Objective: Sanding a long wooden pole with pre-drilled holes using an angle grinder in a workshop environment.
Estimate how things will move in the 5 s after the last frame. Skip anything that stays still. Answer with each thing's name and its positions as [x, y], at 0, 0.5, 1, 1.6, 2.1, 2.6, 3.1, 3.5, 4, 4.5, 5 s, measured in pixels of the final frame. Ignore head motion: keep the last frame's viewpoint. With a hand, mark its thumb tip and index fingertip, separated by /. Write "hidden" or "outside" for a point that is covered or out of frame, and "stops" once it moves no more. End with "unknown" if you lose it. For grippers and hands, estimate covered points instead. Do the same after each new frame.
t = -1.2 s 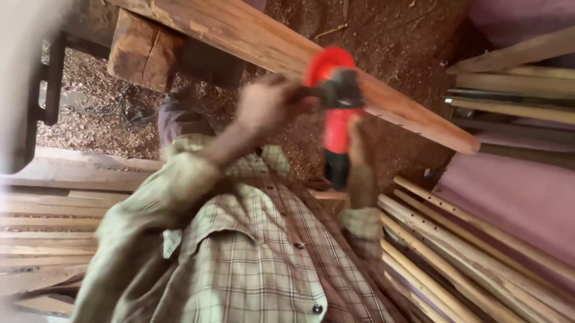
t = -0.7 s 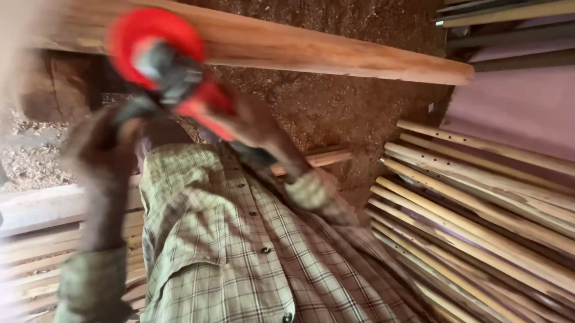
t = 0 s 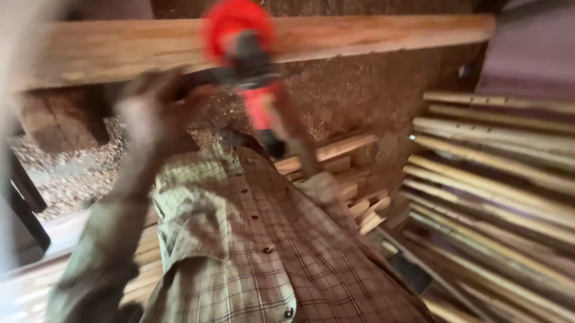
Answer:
red and black angle grinder: [253, 81] [304, 82] [289, 61] [384, 81] [286, 35] [372, 91] [258, 54] [334, 93] [237, 70] [301, 87] [385, 92]
left hand: [203, 89]/[185, 69] [270, 78]/[263, 65] [266, 56]/[254, 41] [386, 48]/[373, 33] [248, 9]/outside [305, 87]/[314, 45] [255, 130]/[260, 119] [312, 141]/[313, 123] [239, 145]/[238, 135] [312, 162]/[304, 147] [413, 162]/[401, 150]
right hand: [271, 101]/[251, 88] [308, 96]/[292, 89] [284, 90]/[278, 84] [394, 83]/[373, 77] [300, 38]/[292, 37] [386, 75]/[375, 73] [255, 63]/[272, 48] [333, 95]/[328, 88] [222, 82]/[220, 68] [309, 97]/[299, 96] [386, 97]/[370, 103]

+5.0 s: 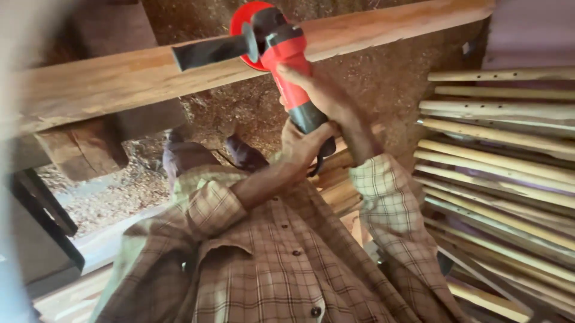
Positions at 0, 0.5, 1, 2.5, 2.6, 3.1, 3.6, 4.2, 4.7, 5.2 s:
red and black angle grinder: [286, 63] [340, 55] [229, 80] [449, 20] [428, 19] [246, 108] [395, 41] [225, 111] [319, 50] [257, 70]
long tapered wooden pole: [184, 70] [184, 70] [184, 70] [184, 70] [184, 70] [184, 70] [184, 70] [184, 70] [184, 66] [172, 66]
left hand: [339, 125]/[327, 116] [377, 124]/[358, 110] [294, 142]/[275, 129] [472, 79]/[464, 72] [454, 81]/[445, 77] [303, 167]/[285, 154] [389, 111]/[362, 90] [269, 171]/[258, 151] outside outside
right hand: [281, 68]/[279, 78] [347, 58]/[333, 74] [231, 100]/[221, 91] [462, 6]/[436, 23] [435, 11]/[409, 34] [249, 133]/[248, 114] [401, 40]/[379, 53] [220, 127]/[215, 114] [324, 49]/[313, 65] [257, 77]/[253, 83]

